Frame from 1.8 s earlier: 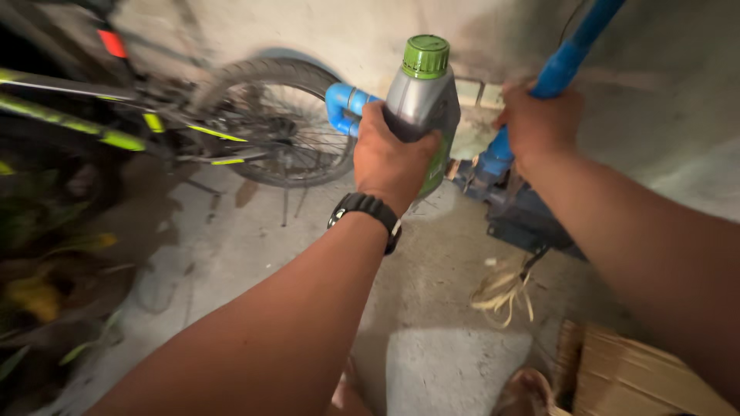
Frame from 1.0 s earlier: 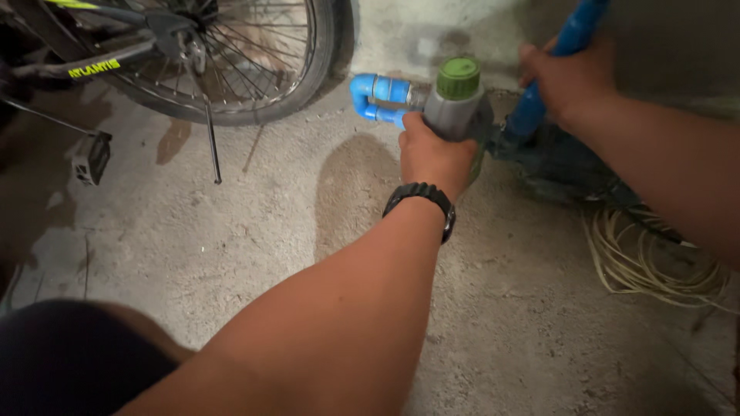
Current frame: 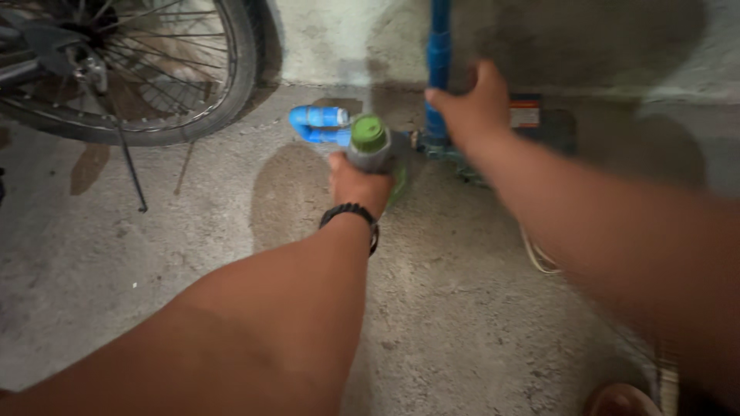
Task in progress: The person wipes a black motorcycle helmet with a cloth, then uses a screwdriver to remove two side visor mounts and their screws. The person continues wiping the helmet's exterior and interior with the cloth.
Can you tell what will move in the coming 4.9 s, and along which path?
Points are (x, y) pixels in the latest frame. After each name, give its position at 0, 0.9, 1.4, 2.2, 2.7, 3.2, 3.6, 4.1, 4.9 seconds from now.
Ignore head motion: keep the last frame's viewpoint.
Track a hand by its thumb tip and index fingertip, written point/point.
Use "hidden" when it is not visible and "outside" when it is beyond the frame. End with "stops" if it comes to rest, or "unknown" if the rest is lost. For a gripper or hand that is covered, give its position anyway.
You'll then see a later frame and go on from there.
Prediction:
gray oil bottle with green cap: (371, 153) (365, 92) outside stops
left hand: (395, 168)/(351, 153) (396, 125)/(335, 117) (297, 157)/(252, 170) outside outside outside unknown
right hand: (430, 94)/(469, 67) (403, 112)/(413, 112) (318, 125)/(333, 125) outside outside unknown

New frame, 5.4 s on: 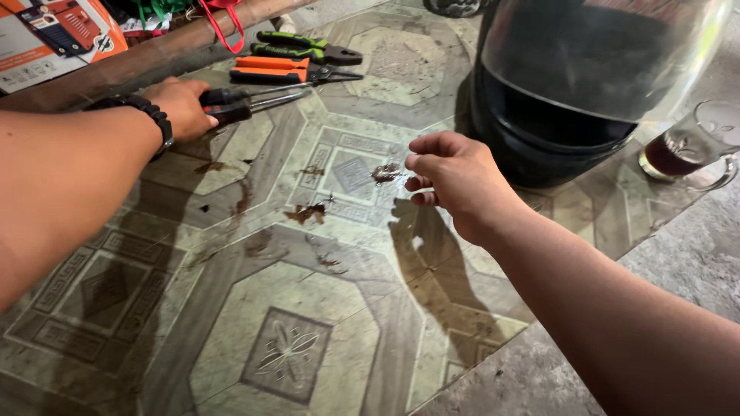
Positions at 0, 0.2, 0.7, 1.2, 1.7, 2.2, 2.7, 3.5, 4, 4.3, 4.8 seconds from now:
black motorcycle helmet: (584, 75) (584, 75) (584, 75) (526, 75) (404, 83) outside outside outside stops
gray cloth: (453, 7) (453, 7) (453, 7) (453, 7) (453, 7) (453, 7) (453, 7) (453, 7) outside outside (408, 154)
black-handled screwdriver: (225, 96) (223, 107) (187, 100) stops
red and black screwdriver: (231, 112) (235, 121) (193, 117) stops
left hand: (214, 124)/(204, 90) (224, 128)/(200, 102) (416, 66)/(410, 79) (420, 3)/(458, 19) outside outside outside (63, 102)/(74, 146) (361, 126)/(360, 145) (385, 114)/(382, 136) (333, 141)/(323, 152)
right hand: (408, 159)/(407, 152) (431, 165)/(424, 158) (619, 126)/(596, 148) (619, 101)/(553, 102) outside (167, 193)/(137, 215) (124, 258)/(102, 286) (346, 75)/(335, 78) outside outside (329, 131)/(335, 155)

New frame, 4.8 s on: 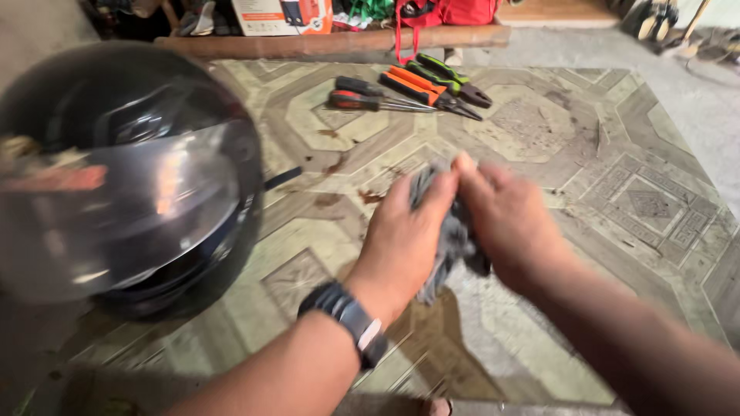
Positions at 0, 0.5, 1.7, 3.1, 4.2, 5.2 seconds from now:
gray cloth: (449, 231) (269, 333) (282, 246) (364, 157) (449, 215) (440, 141)
left hand: (452, 179)/(442, 183) (301, 262)/(323, 262) (150, 165)/(126, 132) (180, 187)/(162, 143) (178, 182)/(163, 143) (170, 176)/(152, 135)
right hand: (460, 169)/(453, 191) (308, 278)/(319, 260) (296, 271)/(290, 231) (365, 155)/(361, 145) (471, 226)/(459, 204) (437, 176)/(437, 151)

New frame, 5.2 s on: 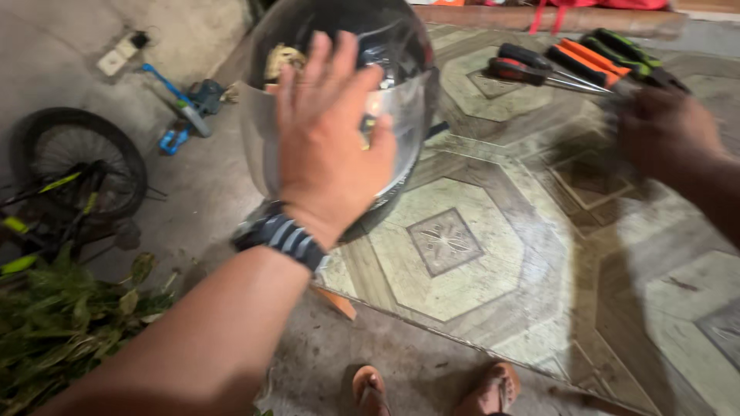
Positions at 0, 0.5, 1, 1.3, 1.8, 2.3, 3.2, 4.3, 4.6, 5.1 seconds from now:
black motorcycle helmet: (343, 110) (343, 110) (343, 110) (343, 110) (384, 90) (422, 99) (480, 101) stops
gray cloth: (630, 116) (481, 185) (488, 141) (544, 114) (517, 91) (523, 210) outside (673, 202) (689, 133) (738, 86)
left hand: (375, 118)/(368, 72) (229, 140)/(225, 139) (282, 136)/(284, 146) (256, 116)/(288, 129) (254, 58)/(303, 85) (312, 69)/(347, 86) outside (705, 86)/(647, 103) outside outside
right hand: (592, 157)/(598, 129) (502, 226)/(487, 189) (488, 161)/(468, 128) (518, 99)/(526, 74) (519, 95)/(525, 87) (536, 190)/(543, 174) outside outside (737, 151)/(718, 117) outside

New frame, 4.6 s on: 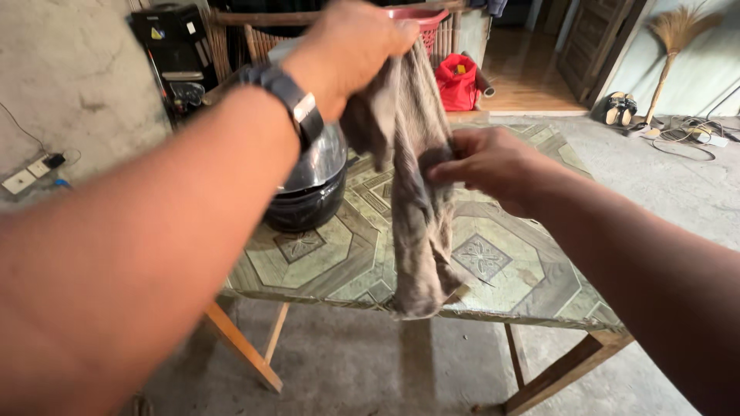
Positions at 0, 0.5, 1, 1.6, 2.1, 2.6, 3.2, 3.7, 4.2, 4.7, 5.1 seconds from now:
black motorcycle helmet: (303, 173) (303, 173) (303, 173) (303, 173) (303, 173) (303, 173) (325, 181) (322, 171) (302, 196) (302, 196) (298, 188)
gray cloth: (410, 168) (425, 143) (423, 159) (441, 188) (417, 206) (432, 201) (294, 104) (385, 118) (294, 127) (386, 193) (416, 168)
left hand: (411, 36)/(402, 55) (416, 57)/(393, 61) (397, 134)/(410, 153) (425, 127)/(426, 133) (394, 162)/(421, 180) (363, 167)/(374, 171) (273, 107)/(283, 113) (281, 102)/(288, 100) (308, 89)/(327, 114) (282, 78)/(283, 111) (251, 35)/(261, 68)
right hand: (431, 173)/(426, 160) (462, 118)/(441, 122) (494, 96)/(428, 106) (475, 163)/(450, 174) (418, 188)/(404, 185) (440, 177)/(439, 175) (300, 121)/(301, 102) (368, 118)/(366, 116) (289, 158)/(293, 127) (382, 164)/(369, 170) (441, 148)/(415, 146)

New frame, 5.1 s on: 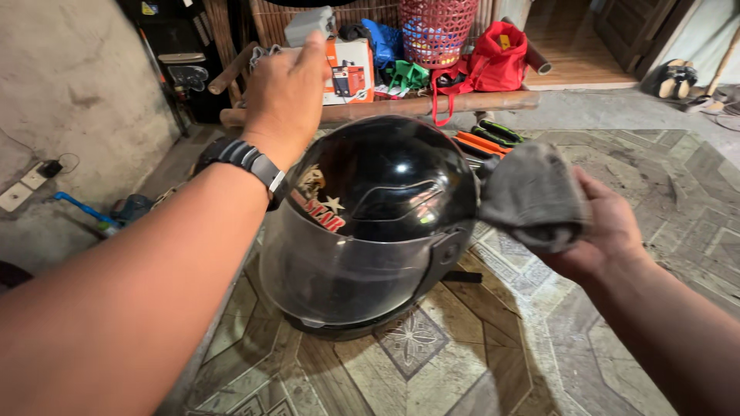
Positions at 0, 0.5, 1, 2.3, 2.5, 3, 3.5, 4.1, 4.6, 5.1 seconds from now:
black motorcycle helmet: (370, 225) (370, 225) (370, 225) (370, 225) (370, 225) (396, 226) (376, 222) (367, 228) (367, 228) (375, 221)
gray cloth: (532, 196) (646, 198) (681, 259) (693, 222) (655, 222) (523, 187) (513, 220) (566, 219) (539, 275) (593, 273)
left hand: (326, 36)/(330, 77) (614, 147)/(583, 148) (636, 227)/(601, 207) (579, 251)/(562, 264) (560, 264)/(520, 307) (265, 266)/(274, 281) (262, 212)/(266, 224) (226, 230)/(256, 245) (229, 305)/(260, 316) (285, 288)/(301, 312)
right hand: (574, 174)/(528, 167) (649, 153)/(591, 152) (626, 198)/(590, 204) (685, 188)/(639, 185) (636, 191)/(603, 186) (493, 156)/(489, 172) (496, 186)/(488, 200) (554, 231)/(569, 227) (506, 247)/(511, 255) (472, 295)/(457, 288)

